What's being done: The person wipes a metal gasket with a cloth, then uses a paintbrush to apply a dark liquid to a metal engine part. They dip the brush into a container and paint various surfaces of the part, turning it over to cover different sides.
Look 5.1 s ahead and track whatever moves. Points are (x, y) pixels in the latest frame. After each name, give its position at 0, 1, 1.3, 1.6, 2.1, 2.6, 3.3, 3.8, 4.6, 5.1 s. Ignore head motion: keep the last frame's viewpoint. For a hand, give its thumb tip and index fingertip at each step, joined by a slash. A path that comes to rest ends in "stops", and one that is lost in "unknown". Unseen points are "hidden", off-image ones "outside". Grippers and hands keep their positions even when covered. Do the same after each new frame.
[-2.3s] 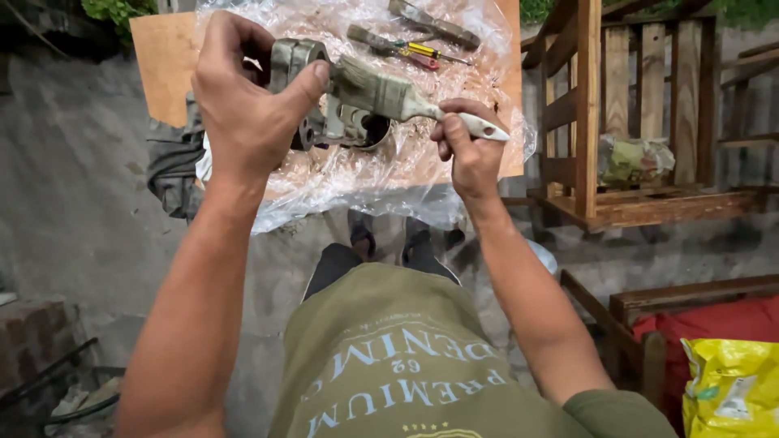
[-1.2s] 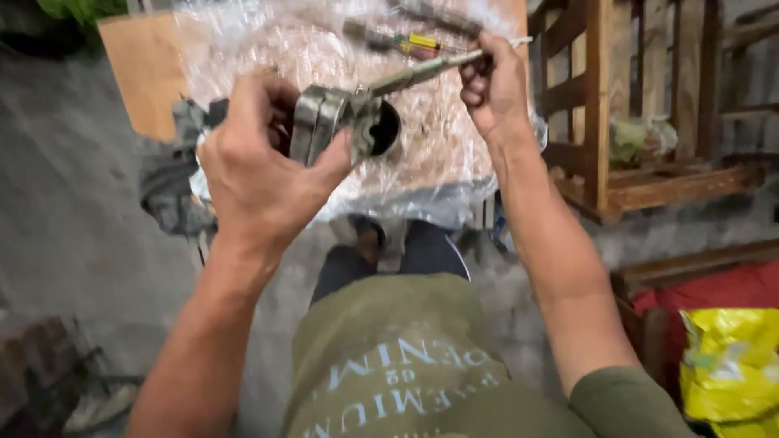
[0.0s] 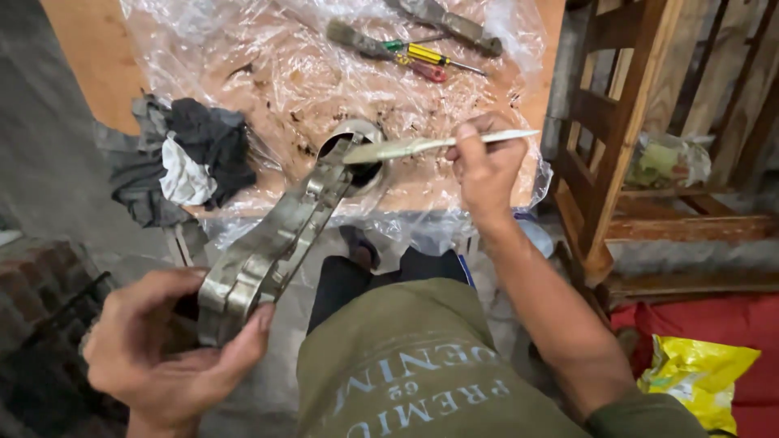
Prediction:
metal engine part: (278, 241) (269, 245) (272, 247) (260, 268) (240, 299) (251, 266) (265, 258) (278, 241) (270, 245) (270, 245)
white-handled paintbrush: (432, 144) (406, 150) (418, 159) (447, 193) (416, 306) outside outside outside (334, 418) (301, 334)
left hand: (272, 304)/(194, 282) (272, 296)/(198, 274) (267, 294)/(198, 265) (266, 306)/(192, 280) (239, 365)/(180, 346) (248, 345)/(211, 323) (243, 333)/(217, 310) (254, 302)/(218, 286) (178, 305)/(164, 297) (195, 294)/(198, 280)
right hand: (461, 125)/(459, 136) (441, 136)/(438, 145) (450, 144)/(446, 154) (506, 187)/(494, 194) (492, 332)/(487, 311) outside outside outside outside/(356, 434) (305, 347)/(312, 340)

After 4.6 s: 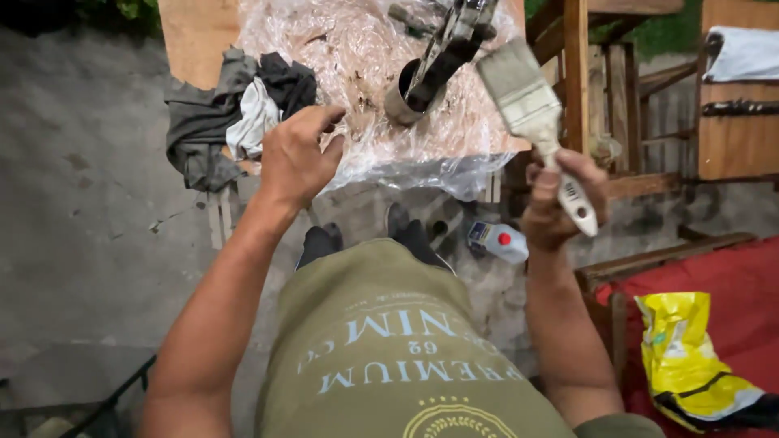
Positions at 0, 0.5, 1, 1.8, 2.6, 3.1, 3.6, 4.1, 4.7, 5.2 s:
white-handled paintbrush: (539, 131) (464, 133) (491, 131) (473, 135) (490, 144) (489, 92) (499, 80) (518, 44) (589, 10) (566, 57)
left hand: (341, 137)/(344, 111) (388, 87)/(400, 63) (351, 76)/(364, 49) (302, 153)/(313, 129) (320, 134)/(328, 109) (406, 97)/(393, 20) (462, 63)/(436, 5) (475, 36)/(473, 27) (470, 41)/(481, 26) (473, 37)/(481, 27)
right hand: (543, 163)/(553, 152) (467, 146)/(471, 139) (495, 141)/(497, 135) (460, 151)/(468, 143) (484, 157)/(492, 150) (502, 88)/(502, 86) (512, 77)/(507, 75) (529, 42)/(523, 36) (592, 12)/(586, 4) (592, 60)/(570, 61)

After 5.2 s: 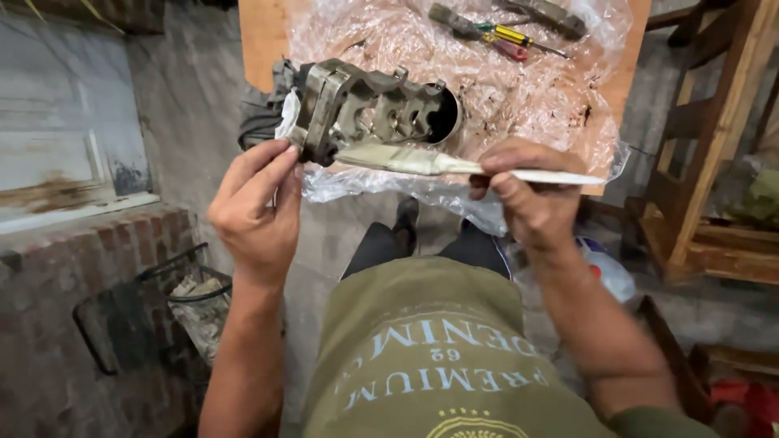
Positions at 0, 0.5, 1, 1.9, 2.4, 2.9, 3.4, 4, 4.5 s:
white-handled paintbrush: (460, 167) (434, 180) (450, 184) (442, 200) (423, 200) (455, 186) (456, 170) (443, 122) (445, 127)
right hand: (487, 180)/(481, 167) (467, 196)/(462, 183) (470, 203)/(469, 195) (465, 223)/(466, 210) (448, 222)/(449, 209) (473, 197)/(473, 189) (463, 174)/(466, 167) (452, 127)/(444, 121) (442, 128)/(436, 121)

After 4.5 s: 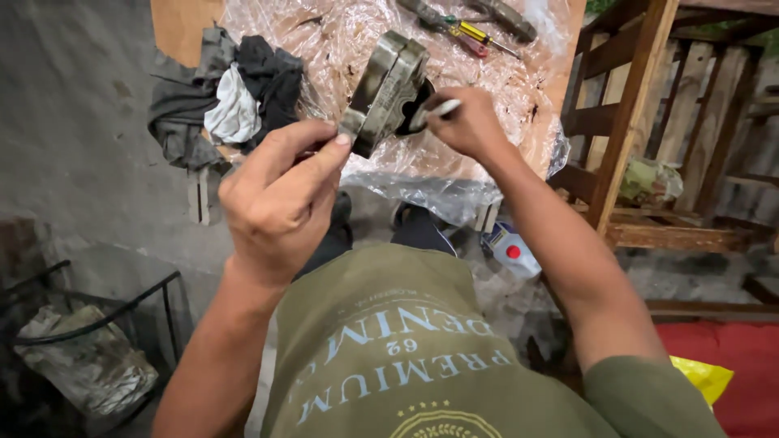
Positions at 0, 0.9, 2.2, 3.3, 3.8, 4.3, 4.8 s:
metal engine part: (387, 92) (399, 89) stops
white-handled paintbrush: (433, 113) (443, 113) (471, 129) (462, 129) (517, 123) (494, 148) (476, 144)
right hand: (432, 114)/(424, 107) (451, 118)/(439, 109) (476, 139)/(471, 132) (461, 147)/(454, 138) (515, 138)/(510, 128) (491, 165)/(487, 152) (481, 163)/(469, 150)

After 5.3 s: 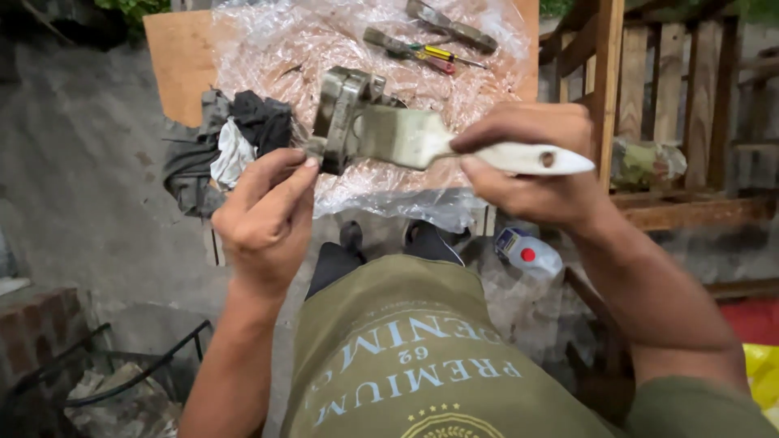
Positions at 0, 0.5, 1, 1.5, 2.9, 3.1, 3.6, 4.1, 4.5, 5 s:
metal engine part: (343, 117) (333, 140) (321, 151) (322, 139) (357, 121) (354, 127) (358, 123) (364, 101) (355, 107) (351, 109)
white-handled paintbrush: (456, 146) (365, 197) (147, 298) (130, 317) outside (464, 30) (458, 39) (445, 111) (456, 107) (442, 70)
left hand: (310, 170)/(313, 167) (308, 176)/(312, 169) (304, 180)/(312, 169) (312, 176)/(313, 166) (320, 181)/(314, 179) (318, 192)/(311, 187) (321, 179)/(310, 181) (366, 139)/(304, 43) (355, 128)/(314, 39) (361, 131)/(314, 44)
right hand: (462, 161)/(452, 153) (457, 157)/(446, 157) (434, 163)/(431, 157) (477, 132)/(466, 118) (479, 37)/(473, 41) (463, 59)/(460, 61) (456, 64)/(454, 69) (438, 135)/(436, 132) (470, 114)/(465, 115) (487, 95)/(489, 93)

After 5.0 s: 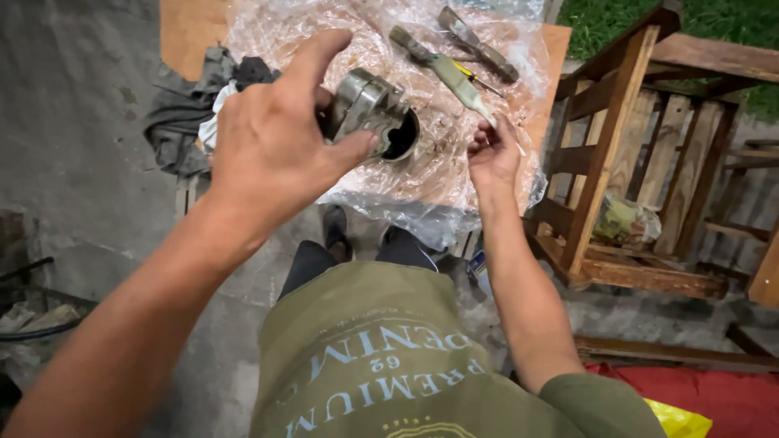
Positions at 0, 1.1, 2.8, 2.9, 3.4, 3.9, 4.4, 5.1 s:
metal engine part: (368, 112) (344, 100) (314, 137) (294, 148) (343, 175) (321, 179) (291, 167) (318, 107)
white-handled paintbrush: (465, 90) (463, 189) (434, 227) (414, 228) (380, 215) (362, 211) (327, 210) (238, 187)
left hand: (373, 137)/(345, 35) (356, 101)/(336, 29) (334, 135)/(213, 152) (309, 162)/(218, 184) (249, 284)/(223, 225) (197, 307)/(163, 256) (190, 268)/(166, 248) (338, 159)/(324, 125)
right hand: (499, 122)/(500, 120) (386, 158)/(408, 99) (430, 132)/(427, 140) (422, 120)/(407, 138) (417, 101)/(421, 123) (405, 113)/(411, 130) (414, 65)/(423, 77) (336, 67)/(366, 64)

